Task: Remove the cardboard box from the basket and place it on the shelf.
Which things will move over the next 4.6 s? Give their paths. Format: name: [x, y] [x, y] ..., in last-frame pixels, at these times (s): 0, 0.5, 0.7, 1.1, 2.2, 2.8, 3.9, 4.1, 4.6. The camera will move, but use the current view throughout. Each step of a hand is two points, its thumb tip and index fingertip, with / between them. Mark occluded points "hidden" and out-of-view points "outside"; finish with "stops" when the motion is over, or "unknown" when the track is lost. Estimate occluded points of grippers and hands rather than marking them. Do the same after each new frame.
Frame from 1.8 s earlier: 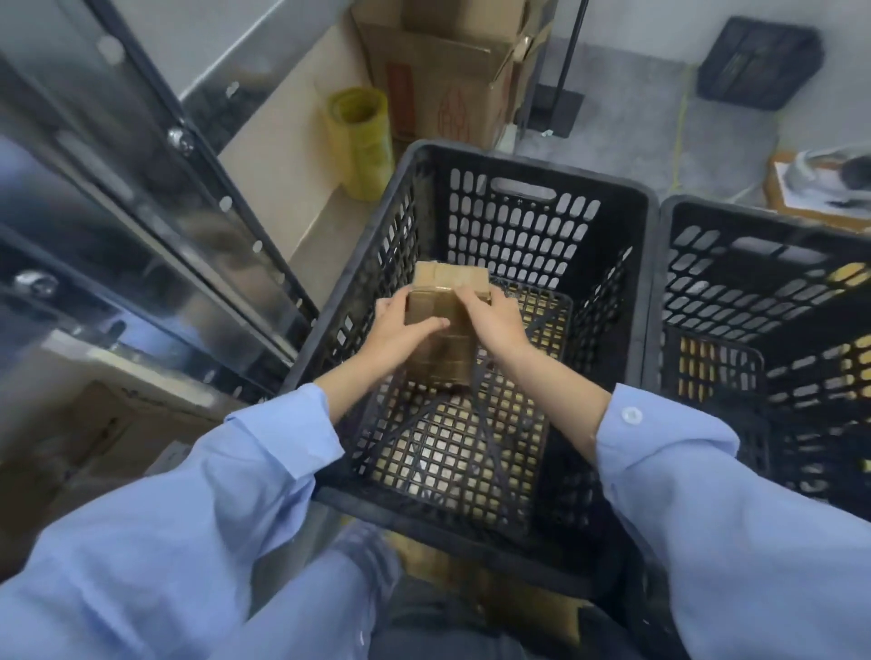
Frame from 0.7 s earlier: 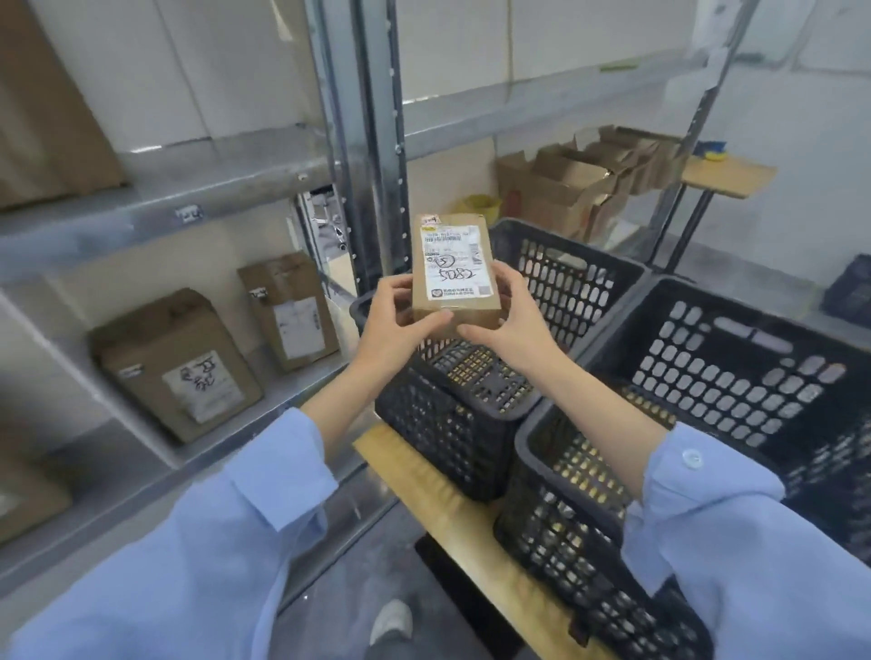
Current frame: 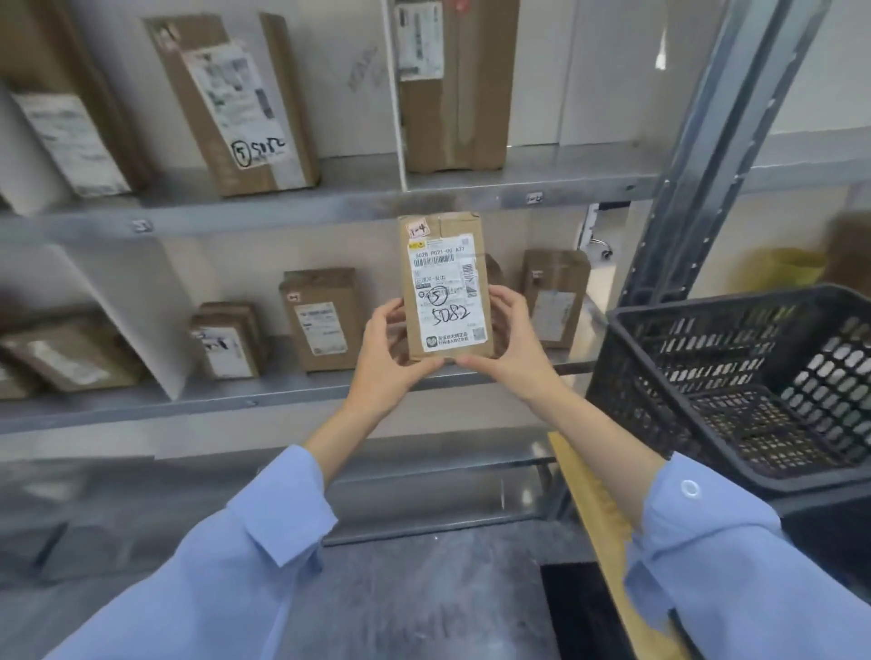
small cardboard box with white label and yellow sticker: [446, 287] [233, 302] [166, 302] [269, 265] [591, 104] [585, 104] [583, 106] [593, 103] [593, 114]
left hand: [443, 362]/[410, 304] [217, 392]/[163, 324] [122, 396]/[72, 326] [195, 343]/[168, 267] [487, 191]/[472, 150] [489, 185]/[475, 140] [481, 187]/[463, 144] [484, 185]/[465, 143] [474, 150]/[453, 102]
right hand: [453, 362]/[484, 296] [222, 386]/[257, 295] [142, 382]/[182, 294] [234, 331]/[277, 264] [589, 153]/[631, 99] [592, 145]/[627, 92] [574, 145]/[624, 93] [584, 143]/[629, 96] [576, 86]/[589, 62]

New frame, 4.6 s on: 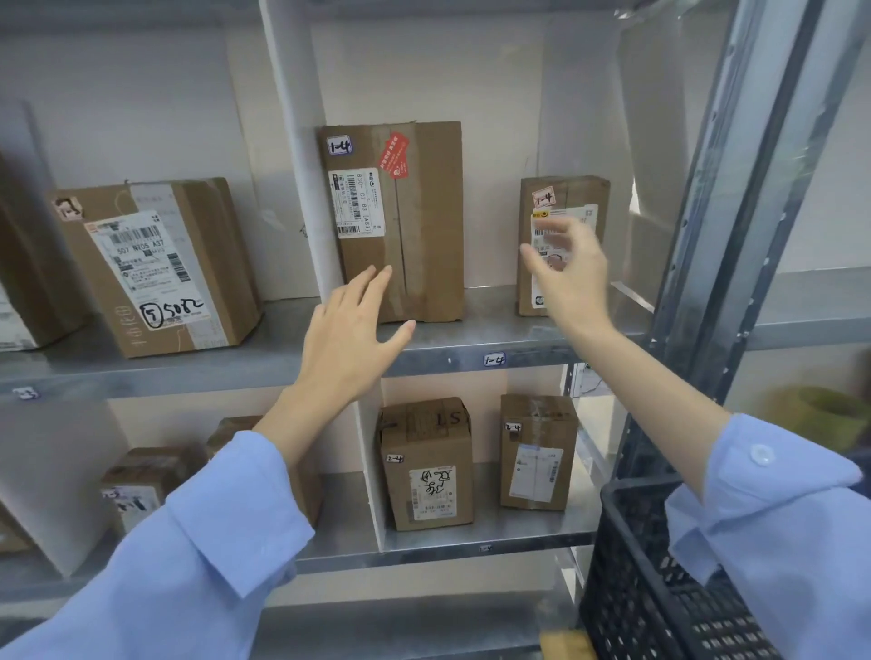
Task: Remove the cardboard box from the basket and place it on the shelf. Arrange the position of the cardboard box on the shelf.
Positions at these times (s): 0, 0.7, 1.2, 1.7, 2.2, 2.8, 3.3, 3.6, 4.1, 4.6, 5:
large cardboard box with red sticker: [397, 222] [402, 220] [415, 218] [419, 219] [418, 265] stops
upright cardboard box tagged 2-3: [252, 442] [252, 442] [252, 442] [252, 442] [252, 442] [252, 442] [252, 442] [252, 442] [179, 473] [204, 465] [225, 466]
left hand: [408, 317]/[386, 263] [409, 310]/[376, 245] [414, 301]/[364, 237] [414, 310]/[379, 245] [361, 449]/[353, 396] [225, 538]/[209, 487] [169, 549]/[153, 502] [124, 517]/[109, 478] [122, 501]/[119, 462] [143, 502]/[139, 464] [144, 502]/[140, 462]
right hand: [525, 247]/[538, 222] [447, 287]/[474, 241] [456, 286]/[479, 228] [475, 292]/[501, 252] [464, 418]/[465, 394] [433, 466]/[449, 420] [428, 454]/[445, 425] [347, 453]/[353, 438] [257, 469]/[294, 422] [273, 467]/[291, 426] [286, 463]/[306, 424]

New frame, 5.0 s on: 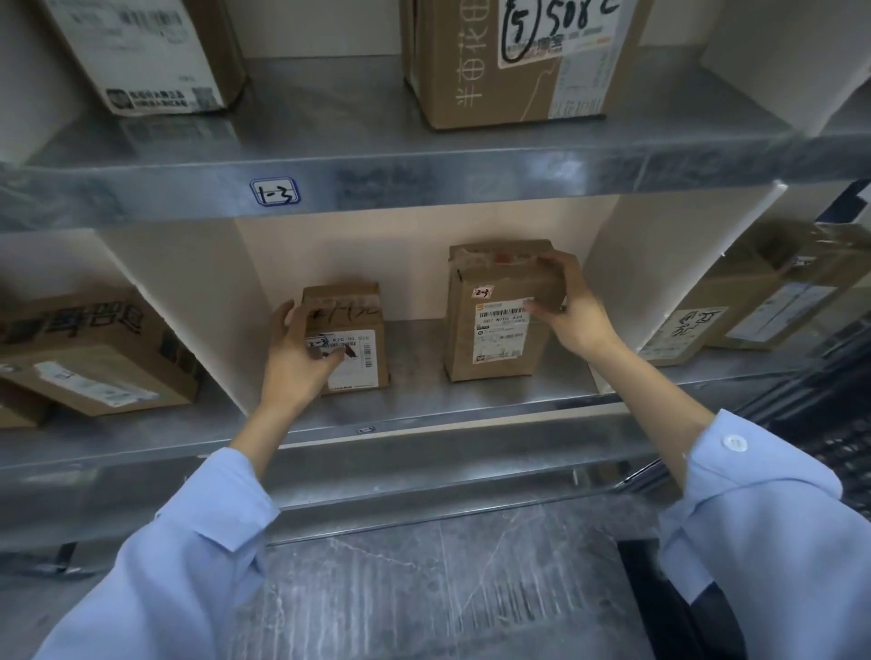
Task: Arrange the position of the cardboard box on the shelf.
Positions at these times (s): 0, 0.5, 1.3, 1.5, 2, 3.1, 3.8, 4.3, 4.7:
wide cardboard box with grey tape marked 5082: [520, 52] [520, 52] [520, 52] outside outside outside stops
tall narrow cardboard box tagged 1-3: [147, 52] [147, 52] [147, 52] outside outside outside stops
left hand: [339, 353]/[316, 305] [292, 309]/[275, 243] [162, 23]/outside [172, 28]/outside [188, 63]/outside [128, 26]/outside unknown
right hand: [527, 306]/[545, 257] [540, 268]/[550, 233] outside [584, 23]/outside [548, 42]/outside [640, 29]/outside outside outside outside

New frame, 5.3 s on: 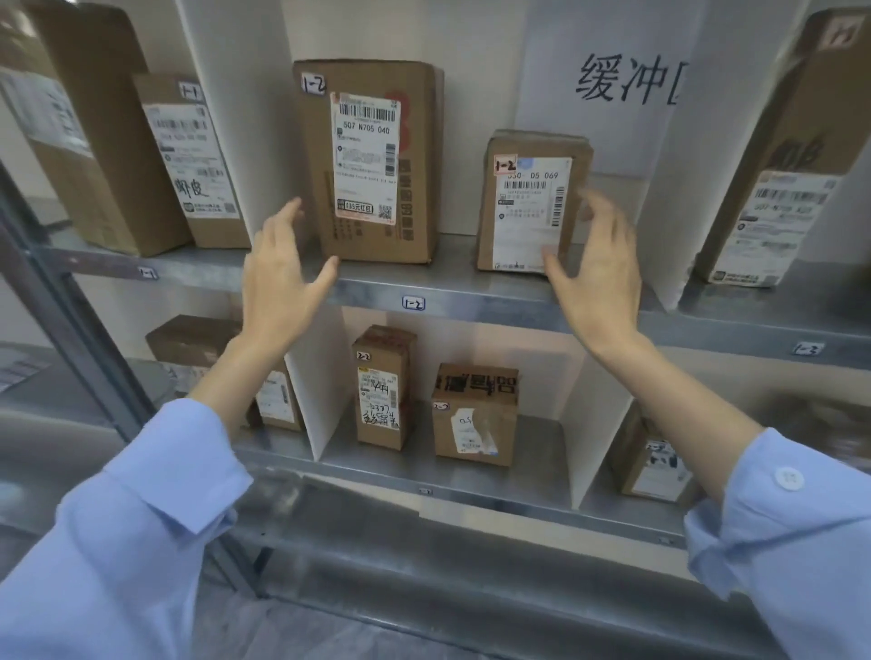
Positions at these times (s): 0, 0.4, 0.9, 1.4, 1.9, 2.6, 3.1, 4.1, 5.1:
cube cardboard box with black printed tape: [475, 415] [475, 415] [476, 413] [487, 414] [479, 416] [422, 396] stops
squat cardboard box with sideways label: [191, 351] [191, 351] [191, 351] [191, 351] [191, 351] [191, 351] [187, 362] [186, 359] [178, 366]
narrow cardboard box tagged 2-1: [276, 395] [276, 395] [276, 395] [276, 395] [276, 395] [276, 395] [281, 364] [282, 364] [266, 369]
left hand: [332, 256]/[295, 201] [360, 371]/[341, 336] [377, 373]/[362, 335] [375, 385]/[361, 342] [353, 390]/[347, 364] [168, 371]/[148, 334] [175, 364]/[179, 319] [175, 357]/[185, 322] [16, 203]/outside
right hand: [549, 250]/[582, 193] [484, 375]/[489, 342] [487, 426]/[515, 364] [501, 422]/[518, 369] [452, 399]/[459, 360] [209, 392]/[220, 335] [258, 351]/[278, 305] [274, 358]/[282, 319] [129, 215]/[137, 144]

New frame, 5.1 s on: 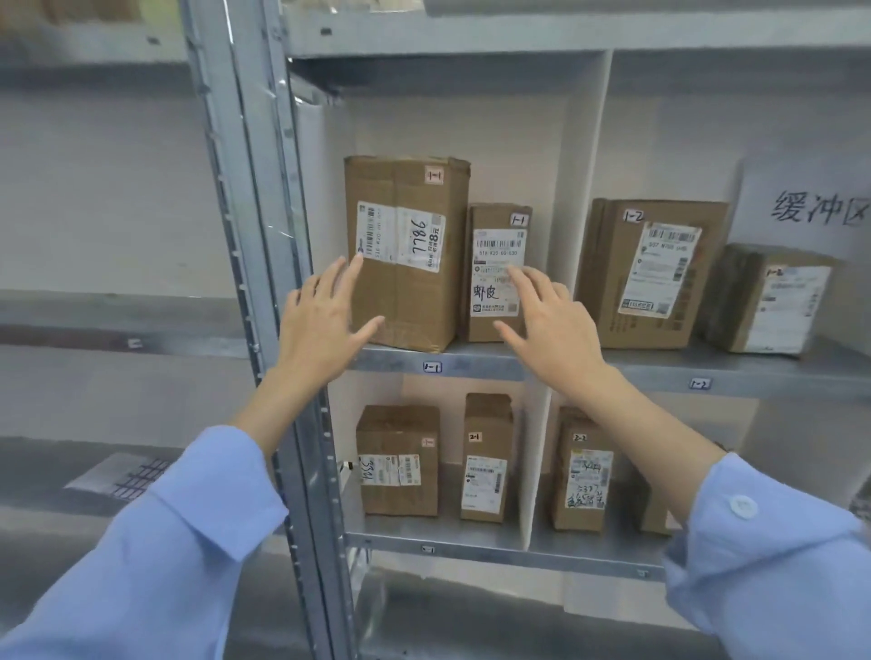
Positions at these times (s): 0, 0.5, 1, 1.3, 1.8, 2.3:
large cardboard box marked 7786: [404, 253] [404, 254] [391, 249] stops
right hand: [497, 320]/[513, 264] [445, 319]/[461, 265] [431, 316]/[448, 254] [422, 316]/[442, 253] [492, 298]/[531, 237] [491, 312]/[528, 256]

